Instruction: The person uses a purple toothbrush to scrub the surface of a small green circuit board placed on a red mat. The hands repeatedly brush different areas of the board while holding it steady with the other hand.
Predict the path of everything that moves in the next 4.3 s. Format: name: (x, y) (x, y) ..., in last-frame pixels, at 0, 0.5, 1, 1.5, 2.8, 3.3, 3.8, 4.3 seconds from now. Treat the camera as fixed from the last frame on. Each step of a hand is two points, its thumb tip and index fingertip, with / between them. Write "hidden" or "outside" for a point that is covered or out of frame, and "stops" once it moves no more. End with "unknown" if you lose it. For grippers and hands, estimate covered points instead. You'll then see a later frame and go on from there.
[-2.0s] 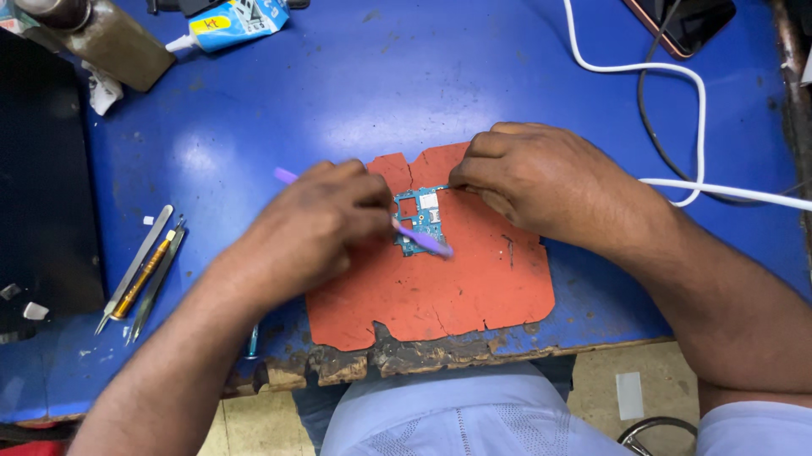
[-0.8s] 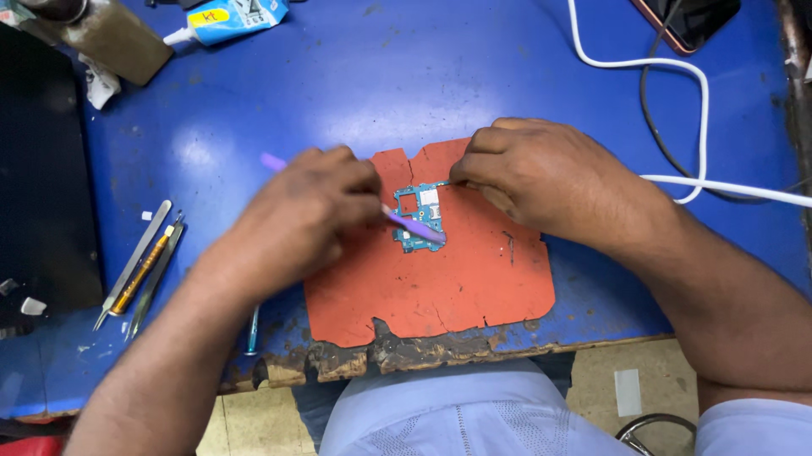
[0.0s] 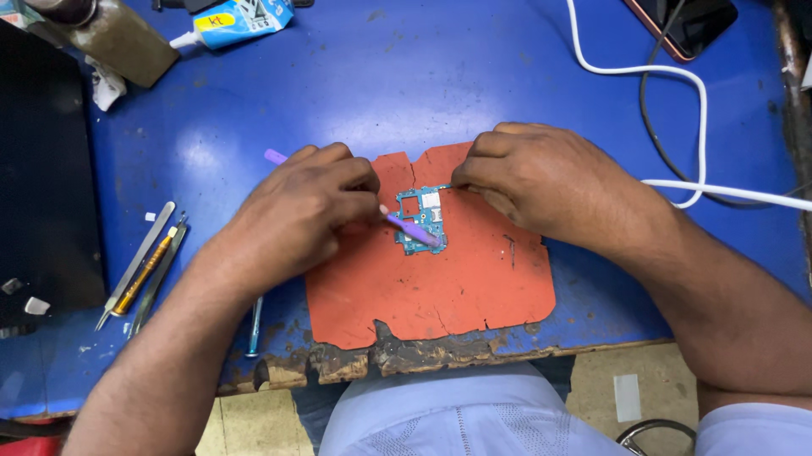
purple toothbrush: (387, 215) (402, 229) (397, 222) (397, 223) (400, 222) (394, 220) (403, 229) (400, 220)
white cable: (702, 90) (702, 90) (714, 42) outside (691, 19) (717, 85) stops

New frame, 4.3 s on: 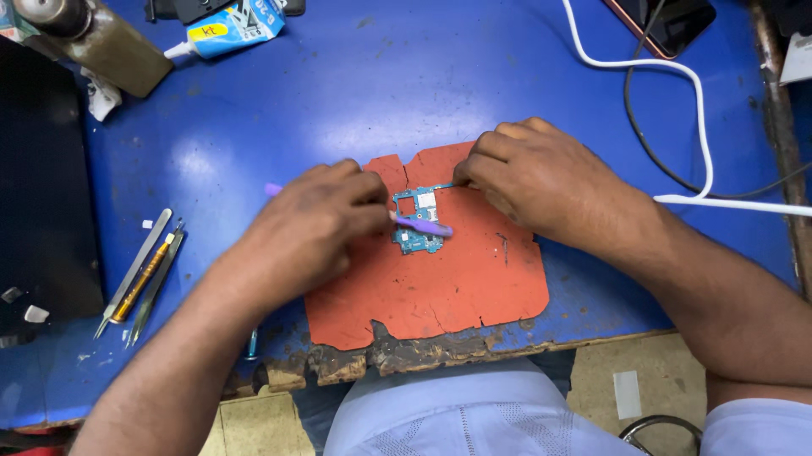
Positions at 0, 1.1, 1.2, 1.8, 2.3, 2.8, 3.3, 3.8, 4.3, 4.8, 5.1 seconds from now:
purple toothbrush: (396, 219) (385, 207) (396, 215) (404, 227) (384, 208) (388, 212) (399, 226) (389, 211) (379, 207) (398, 222) (399, 223)
right hand: (479, 190)/(467, 181) (458, 194)/(451, 178) (463, 199)/(450, 181) (485, 202)/(455, 183) (481, 198)/(452, 182) (483, 199)/(453, 181) stops

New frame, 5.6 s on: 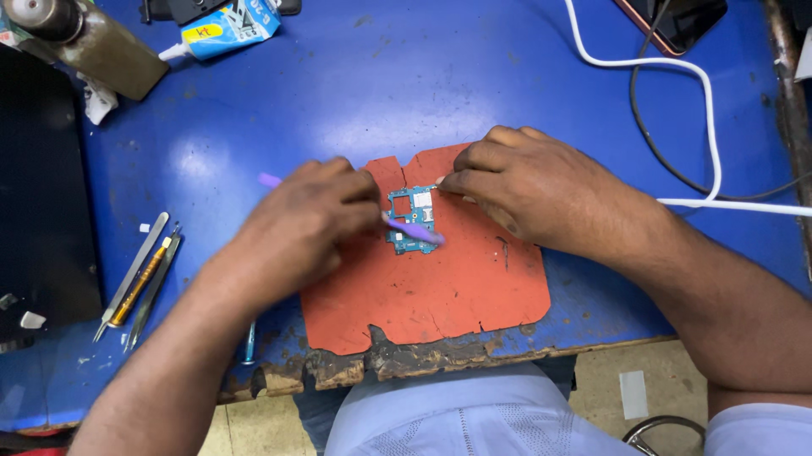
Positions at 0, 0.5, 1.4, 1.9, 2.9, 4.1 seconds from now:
purple toothbrush: (391, 223) (377, 213) (374, 214) (395, 229) (382, 222) (382, 219)

